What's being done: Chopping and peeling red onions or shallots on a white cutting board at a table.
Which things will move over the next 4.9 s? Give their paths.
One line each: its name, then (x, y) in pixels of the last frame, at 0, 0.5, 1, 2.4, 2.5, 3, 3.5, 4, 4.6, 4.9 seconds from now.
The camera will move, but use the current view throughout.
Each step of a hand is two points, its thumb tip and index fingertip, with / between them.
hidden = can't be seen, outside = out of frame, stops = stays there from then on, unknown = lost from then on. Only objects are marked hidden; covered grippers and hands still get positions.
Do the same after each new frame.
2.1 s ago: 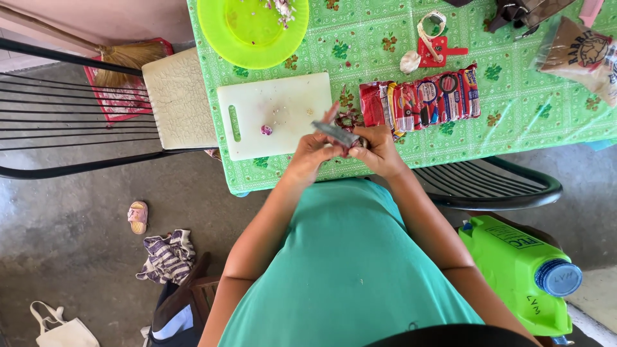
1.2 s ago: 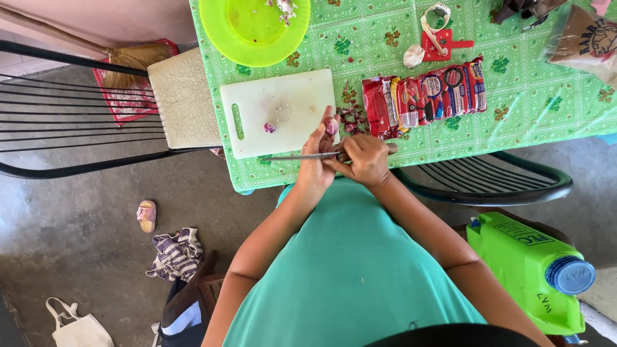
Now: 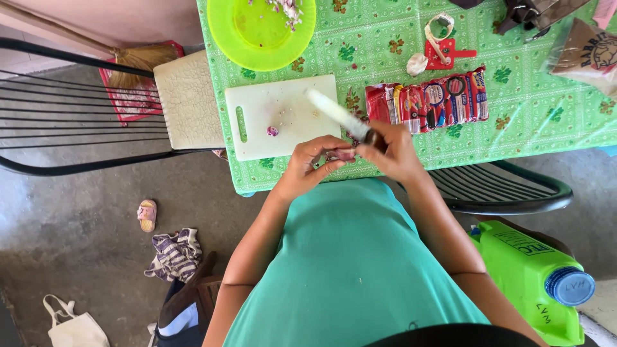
kitchen knife with brown handle: (353, 124) (375, 126) (382, 133) (334, 131) (335, 131) (330, 152) (364, 119) (366, 117) (339, 129) (328, 146)
whole red shallot: (341, 154) (341, 152) (338, 145) (326, 155) (325, 159) (315, 158) (323, 146) (322, 144) (327, 148) (322, 157)
left hand: (341, 162)/(348, 146) (343, 163)/(339, 148) (345, 157)/(341, 143) (331, 166)/(329, 151) (332, 163)/(326, 151) (320, 159)/(312, 152) (324, 158)/(320, 145) (323, 154)/(322, 144) (327, 158)/(329, 149) (330, 163)/(326, 153)
right hand: (360, 144)/(367, 141) (345, 161)/(353, 142) (359, 133)/(362, 139) (338, 155)/(340, 163) (339, 155)/(341, 165) (333, 166)/(352, 172) (361, 127)/(376, 135) (357, 128)/(380, 127) (340, 147)/(359, 141) (335, 155)/(353, 149)

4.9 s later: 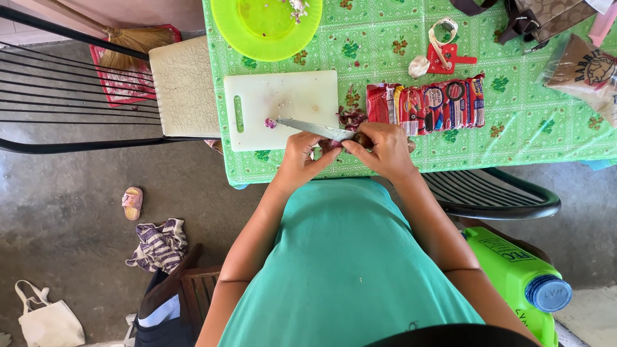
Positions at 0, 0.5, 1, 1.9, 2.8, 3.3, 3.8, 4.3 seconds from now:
kitchen knife with brown handle: (337, 134) (346, 129) (343, 131) (335, 157) (373, 108) (375, 107) (315, 123) (304, 126)
whole red shallot: (331, 145) (333, 140) (334, 148) (331, 166) (314, 132) (294, 105) (296, 99) (300, 101)
left hand: (339, 151)/(335, 141) (335, 148)/(329, 139) (340, 154)/(336, 142) (339, 146)/(337, 163) (315, 114)/(317, 134) (293, 113)/(282, 110) (294, 112)/(285, 97) (300, 107)/(291, 101)
right hand: (344, 143)/(362, 139) (348, 146)/(373, 143) (345, 148)/(369, 141) (341, 167)/(358, 160) (372, 117)/(380, 129) (374, 111)/(387, 128) (321, 147)/(327, 133) (304, 151)/(308, 127)

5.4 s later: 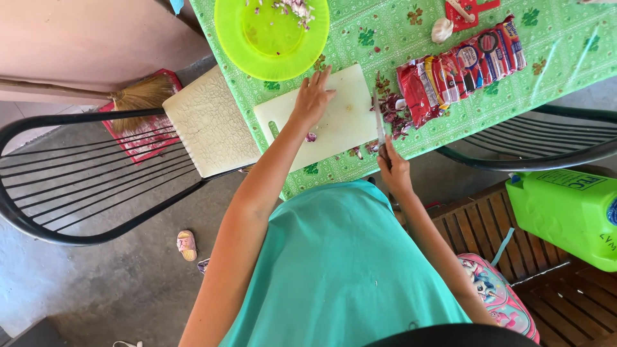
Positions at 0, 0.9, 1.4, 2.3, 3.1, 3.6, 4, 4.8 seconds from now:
kitchen knife with brown handle: (381, 134) (344, 132) (338, 128) (349, 145) (339, 130) (340, 129) (344, 141) (338, 127)
left hand: (323, 95)/(330, 94) (318, 114)/(316, 104) (321, 112)/(319, 103) (325, 106)/(328, 103) (320, 113)/(316, 102) stops
right hand: (379, 156)/(388, 134) (350, 154)/(349, 131) (343, 153)/(346, 129) (356, 171)/(356, 148) (346, 151)/(345, 128) (346, 150)/(345, 127) (350, 161)/(351, 139) (343, 149)/(343, 126)

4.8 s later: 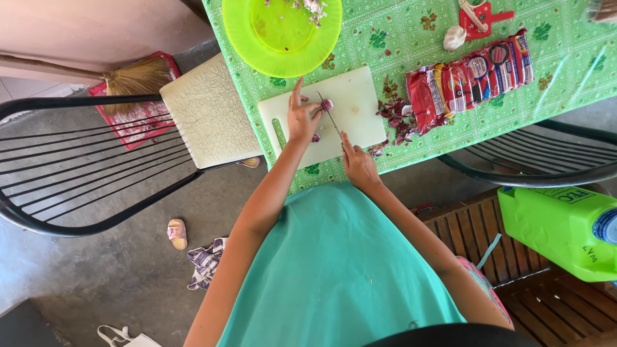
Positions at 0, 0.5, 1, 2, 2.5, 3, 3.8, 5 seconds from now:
kitchen knife with brown handle: (338, 130) (336, 127) (344, 142) (363, 144) (358, 145) (352, 143) (350, 144) (346, 137)
whole red shallot: (326, 104) (326, 105) (327, 105) (329, 119) (331, 120) (331, 121) (330, 119) (329, 116)
left hand: (320, 114)/(320, 107) (321, 114)/(321, 108) (321, 112)/(321, 107) (331, 123)/(332, 116) (336, 121)/(335, 113) (336, 122)/(335, 112) (332, 120)/(333, 111) (329, 118)/(331, 110)
right hand: (342, 153)/(344, 130) (340, 150)/(342, 127) (348, 164)/(350, 141) (368, 165)/(369, 143) (363, 167)/(363, 145) (358, 165)/(360, 141) (354, 167)/(357, 143) (350, 160)/(353, 136)

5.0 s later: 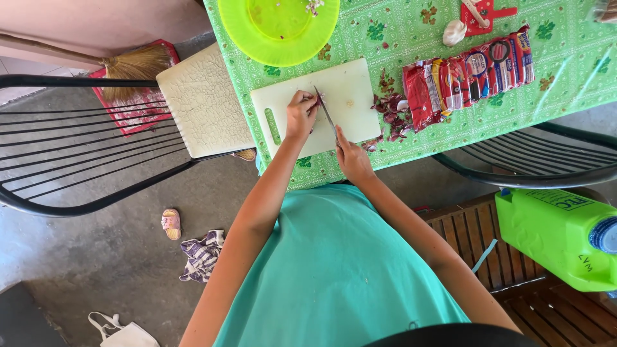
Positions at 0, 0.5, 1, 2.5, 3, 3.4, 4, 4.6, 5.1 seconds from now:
kitchen knife with brown handle: (333, 124) (340, 136) (332, 121) (335, 123) (332, 126) (330, 123) (331, 130) stops
small peeled shallot piece: (311, 129) (311, 129) (311, 129) (311, 129) (311, 129) (311, 129) (311, 129) (311, 114) (314, 114)
left hand: (316, 104)/(318, 95) (318, 103)/(318, 95) (317, 104)/(317, 96) (316, 106)/(317, 102) (316, 109)/(316, 101) (317, 108)/(315, 102) (306, 128)/(303, 121) (309, 122)/(307, 114) (315, 121)/(313, 114)
right hand: (336, 148)/(340, 123) (346, 161)/(347, 137) (337, 145)/(339, 120) (340, 148)/(343, 123) (337, 150)/(339, 125) (335, 145)/(336, 120) (339, 151)/(336, 129) (335, 154)/(334, 131) (332, 153)/(334, 130)

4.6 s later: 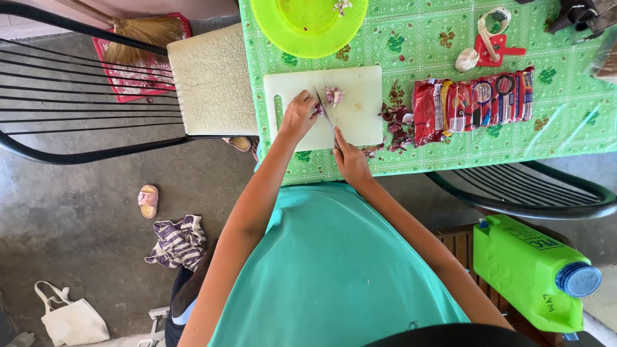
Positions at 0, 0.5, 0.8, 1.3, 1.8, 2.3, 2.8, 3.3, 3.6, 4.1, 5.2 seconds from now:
kitchen knife with brown handle: (333, 126) (331, 125) (331, 128) (342, 154) (329, 127) (325, 118) (348, 156) (357, 152) (341, 133) (336, 128) (332, 129)
left hand: (315, 115)/(314, 106) (320, 114)/(320, 107) (318, 116)/(318, 105) (316, 113)/(326, 110) (316, 117)/(315, 107) (318, 116)/(318, 108) (319, 114)/(319, 105) (324, 104)/(332, 77) (318, 115)/(315, 96) (318, 111)/(318, 100) (320, 111)/(319, 105)
right hand: (334, 150)/(338, 126) (331, 150)/(338, 126) (330, 151)/(335, 127) (348, 180)/(349, 157) (332, 150)/(335, 125) (326, 141)/(330, 117) (353, 181)/(354, 159) (360, 177)/(363, 154) (342, 158)/(345, 135) (337, 153)/(343, 130) (332, 154)/(338, 130)

